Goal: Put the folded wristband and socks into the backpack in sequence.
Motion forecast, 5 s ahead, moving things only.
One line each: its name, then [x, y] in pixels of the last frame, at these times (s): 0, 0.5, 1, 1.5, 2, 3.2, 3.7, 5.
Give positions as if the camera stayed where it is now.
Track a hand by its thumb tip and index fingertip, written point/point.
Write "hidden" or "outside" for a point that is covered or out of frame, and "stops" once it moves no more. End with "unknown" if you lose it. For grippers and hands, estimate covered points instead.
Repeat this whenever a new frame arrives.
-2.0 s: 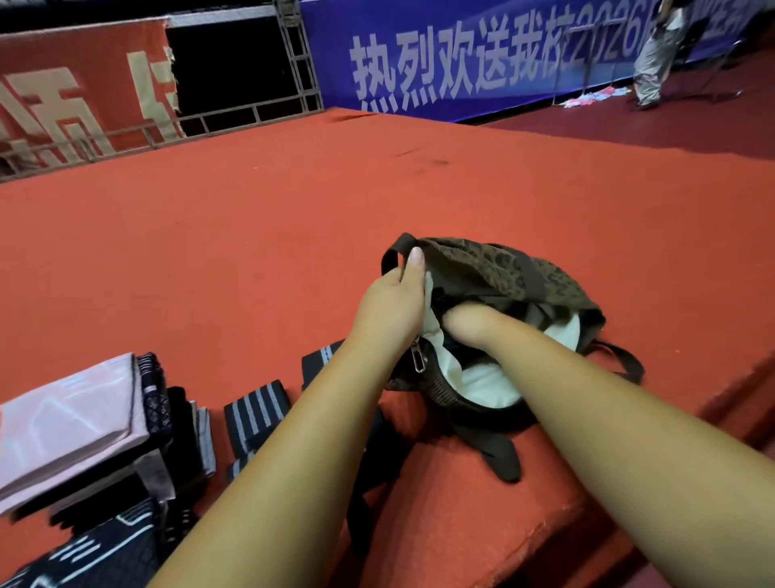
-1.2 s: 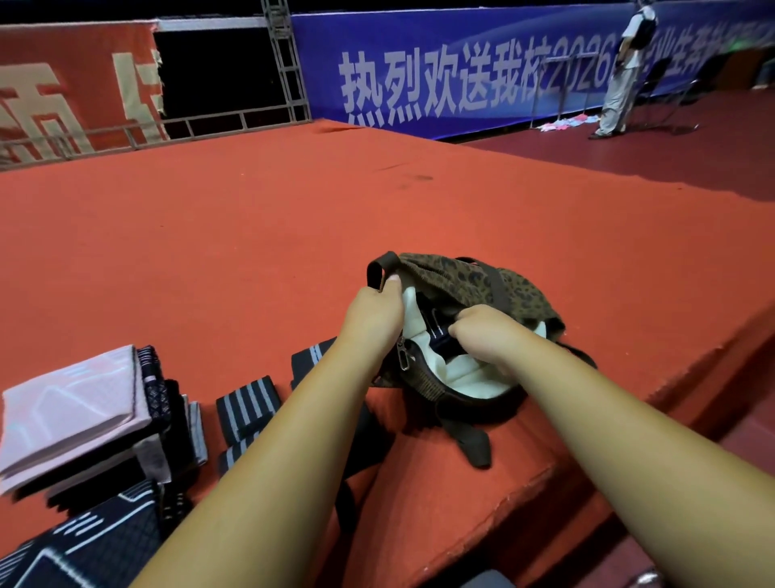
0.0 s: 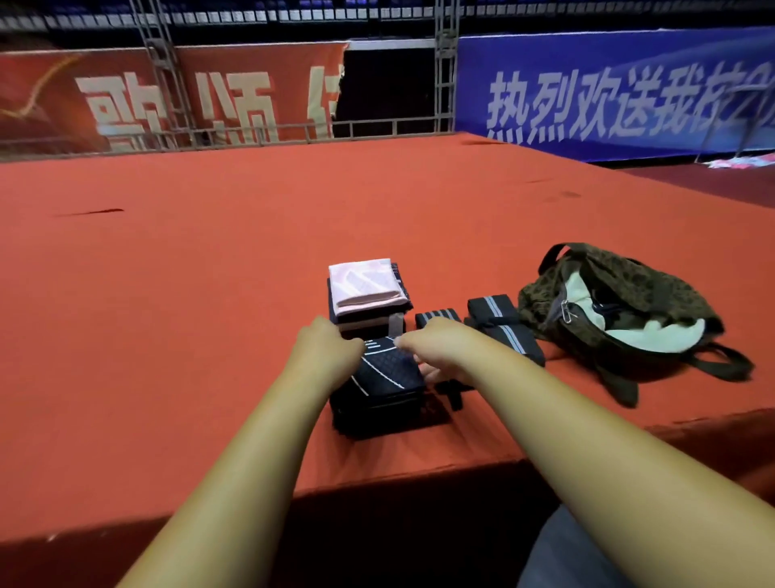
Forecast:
leopard-print backpack: [620, 313] [620, 313] [620, 313] [620, 313] [620, 313] [609, 328] [598, 311] [577, 298]
black sock stack with white lines: [379, 378] [376, 381] [385, 380] [388, 361] [504, 334] [731, 277] [660, 270] [652, 286]
left hand: [352, 344]/[344, 352] [366, 375]/[351, 392] [383, 371]/[369, 380] [370, 355]/[363, 342] [490, 320]/[487, 311] [633, 281]/[650, 258] [596, 236]/[615, 237] [632, 299]/[624, 280]
right hand: [400, 349]/[406, 361] [387, 369]/[402, 371] [394, 374]/[404, 380] [397, 359]/[391, 357] [522, 304]/[505, 312] [770, 260]/[742, 260] [673, 244]/[665, 253] [669, 314]/[665, 326]

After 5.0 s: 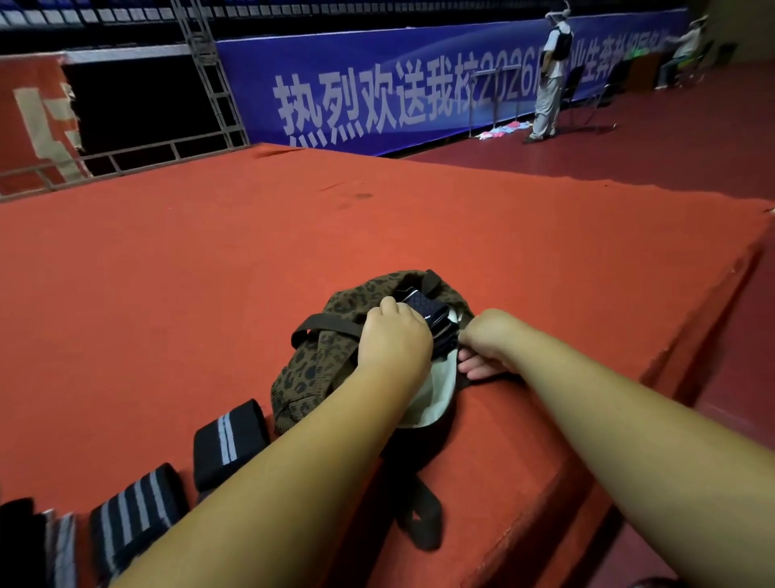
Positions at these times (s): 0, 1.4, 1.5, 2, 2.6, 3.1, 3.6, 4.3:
leopard-print backpack: [363, 352] [383, 328] [387, 327] [411, 350] [383, 386] stops
black sock stack with white lines: [430, 318] [422, 317] [416, 319] [417, 327] [364, 385] stops
pink-topped sock stack: outside outside outside outside outside outside outside [23, 505]
left hand: [414, 343]/[400, 319] [410, 362]/[404, 310] [419, 352]/[391, 328] [412, 354]/[397, 321] [257, 377]/[265, 400] outside outside outside
right hand: [460, 340]/[460, 358] [465, 285]/[475, 279] [465, 282]/[470, 268] [491, 319]/[476, 300] [323, 346]/[339, 380] outside outside outside/[3, 547]

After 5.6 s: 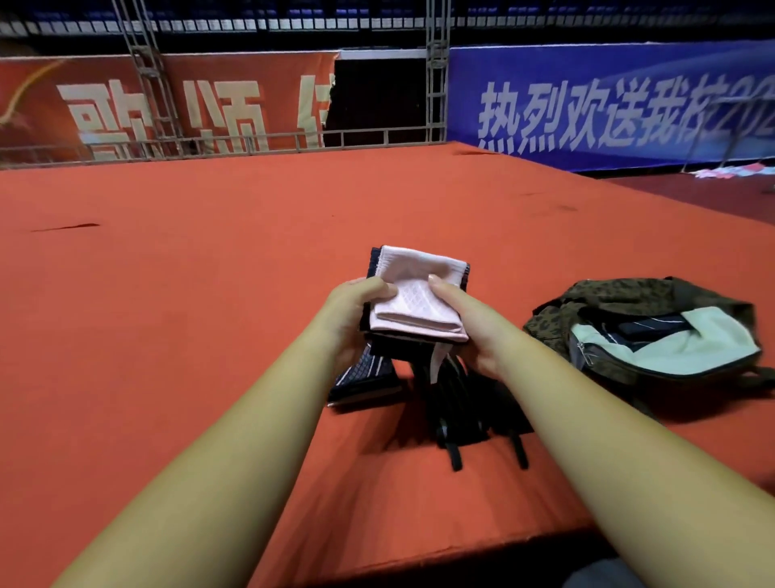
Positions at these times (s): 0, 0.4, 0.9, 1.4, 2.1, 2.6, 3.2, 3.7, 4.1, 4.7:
leopard-print backpack: [648, 337] [648, 337] [648, 337] [624, 349] [625, 321] [623, 327] [626, 315] stops
pink-topped sock stack: [418, 301] [535, 288] [715, 287] [702, 276] [597, 305] [582, 296] [579, 289] [595, 302] [622, 304] [622, 304]
dark sock stack with pink line pattern: [366, 382] [366, 382] [366, 382] [366, 382] [366, 382] [366, 382] [366, 382] [366, 382] [366, 382] [359, 363]
left hand: [396, 296]/[403, 293] [523, 284]/[527, 282] [607, 297]/[601, 295] [581, 303]/[574, 307] [594, 231]/[574, 255] [580, 240]/[569, 256] [582, 232]/[577, 244] [578, 252]/[577, 254] [484, 258]/[488, 265] [344, 366]/[328, 386]
right hand: [424, 281]/[411, 305] [555, 265]/[528, 286] [753, 273]/[711, 276] [731, 266]/[697, 269] [605, 288]/[606, 301] [579, 302]/[589, 284] [559, 306]/[558, 309] [621, 307]/[582, 301] [572, 296]/[544, 292] [386, 368]/[393, 377]

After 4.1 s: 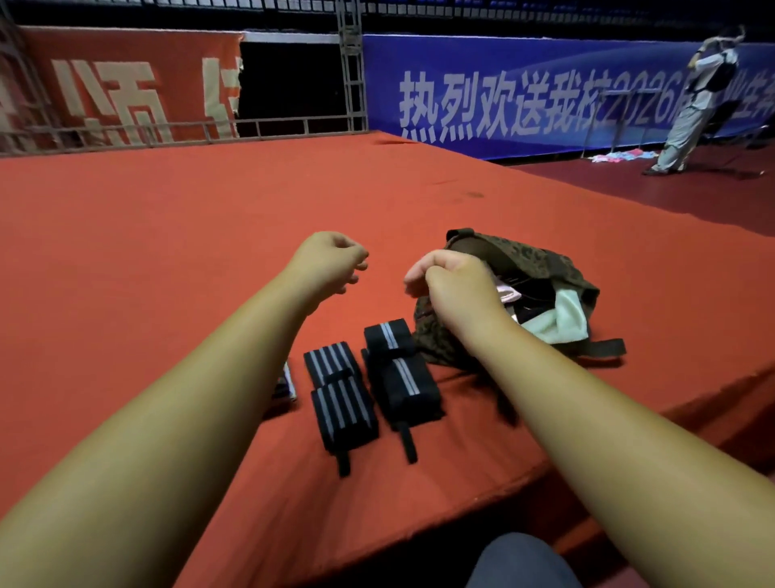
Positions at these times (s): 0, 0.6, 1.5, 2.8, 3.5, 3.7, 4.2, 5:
leopard-print backpack: [515, 301] [515, 301] [515, 301] [512, 312] [504, 296] [503, 295] [499, 292] [503, 299]
dark sock stack with pink line pattern: [282, 388] [221, 387] [217, 340] [561, 269] [560, 258] [560, 265] [556, 278] [553, 281]
left hand: [358, 253]/[365, 260] [221, 384]/[208, 408] [230, 325]/[247, 326] [540, 262]/[539, 262] [537, 263]/[526, 254] [539, 266]/[532, 263] [565, 301]/[534, 271] [531, 298]/[530, 282]
right hand: [437, 287]/[409, 286] [262, 381]/[267, 391] [261, 362]/[265, 372] [583, 251]/[571, 233] [615, 246]/[581, 216] [614, 247]/[582, 217] [599, 245]/[571, 208] [579, 261]/[563, 229]

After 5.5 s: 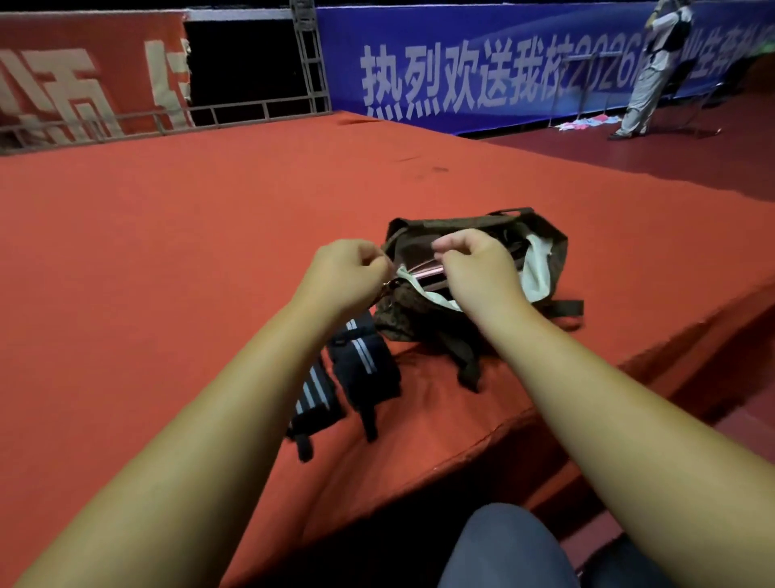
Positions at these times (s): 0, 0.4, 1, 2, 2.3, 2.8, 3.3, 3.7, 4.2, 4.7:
leopard-print backpack: [475, 276] [475, 276] [475, 276] [466, 285] [458, 281] [460, 268] [458, 272] [460, 265] stops
black wristband with two gray stripes: [366, 364] [366, 366] [358, 370] [469, 258] [439, 215] [419, 239] [426, 244] stops
left hand: [379, 266]/[389, 279] [280, 377]/[260, 389] [305, 398]/[268, 398] [398, 263]/[405, 261] [406, 240]/[416, 222] [388, 234]/[387, 185] [377, 240]/[378, 210] [333, 313]/[332, 294] [343, 344]/[332, 333] [341, 353]/[346, 326]
right hand: [451, 262]/[432, 249] [373, 348]/[380, 339] [337, 394]/[353, 381] [476, 275]/[463, 252] [451, 214]/[437, 218] [423, 242]/[432, 253] [451, 239]/[453, 240] [370, 322]/[354, 313] [373, 352]/[366, 338] [366, 350]/[377, 332]

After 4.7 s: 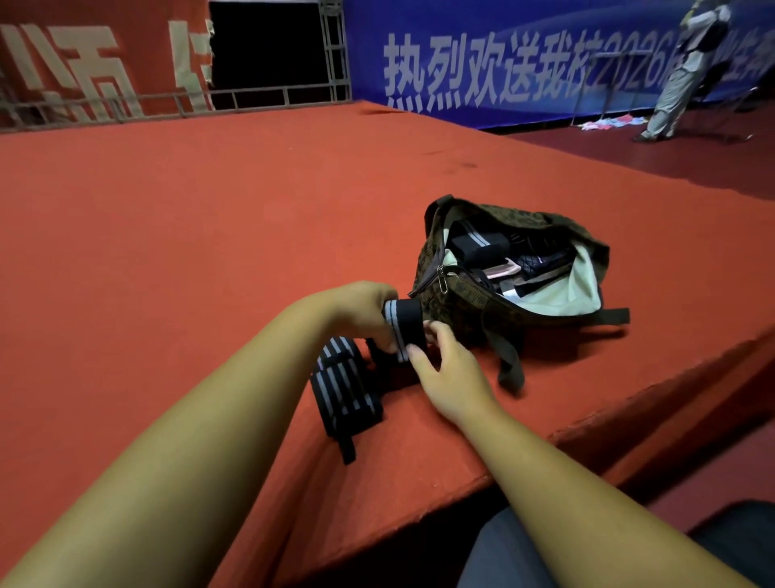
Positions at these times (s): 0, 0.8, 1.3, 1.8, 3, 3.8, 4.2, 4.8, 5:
leopard-print backpack: [511, 269] [512, 285] [513, 268] [515, 265] [512, 269] [512, 269] [512, 269] [510, 266] [506, 262]
black wristband with two gray stripes: [404, 325] [591, 241] [544, 217] [536, 226] [543, 233] [543, 233] [543, 233] hidden hidden
black wristband with four gray stripes: [349, 398] hidden hidden hidden [350, 398] [398, 344] [491, 252] [474, 227] [465, 225]
left hand: [386, 351]/[391, 323] [522, 243]/[516, 242] [509, 187]/[533, 176] [523, 193]/[527, 181] [341, 397]/[327, 395] [392, 351]/[377, 334] [433, 244]/[437, 255] [439, 244]/[439, 219] [433, 236]/[431, 209]
right hand: [411, 349]/[420, 331] [597, 236]/[587, 242] [555, 210]/[556, 228] [559, 224]/[564, 237] [352, 401]/[369, 386] [410, 340]/[405, 345] [507, 253]/[500, 275] [494, 208]/[514, 216] [480, 214]/[495, 235]

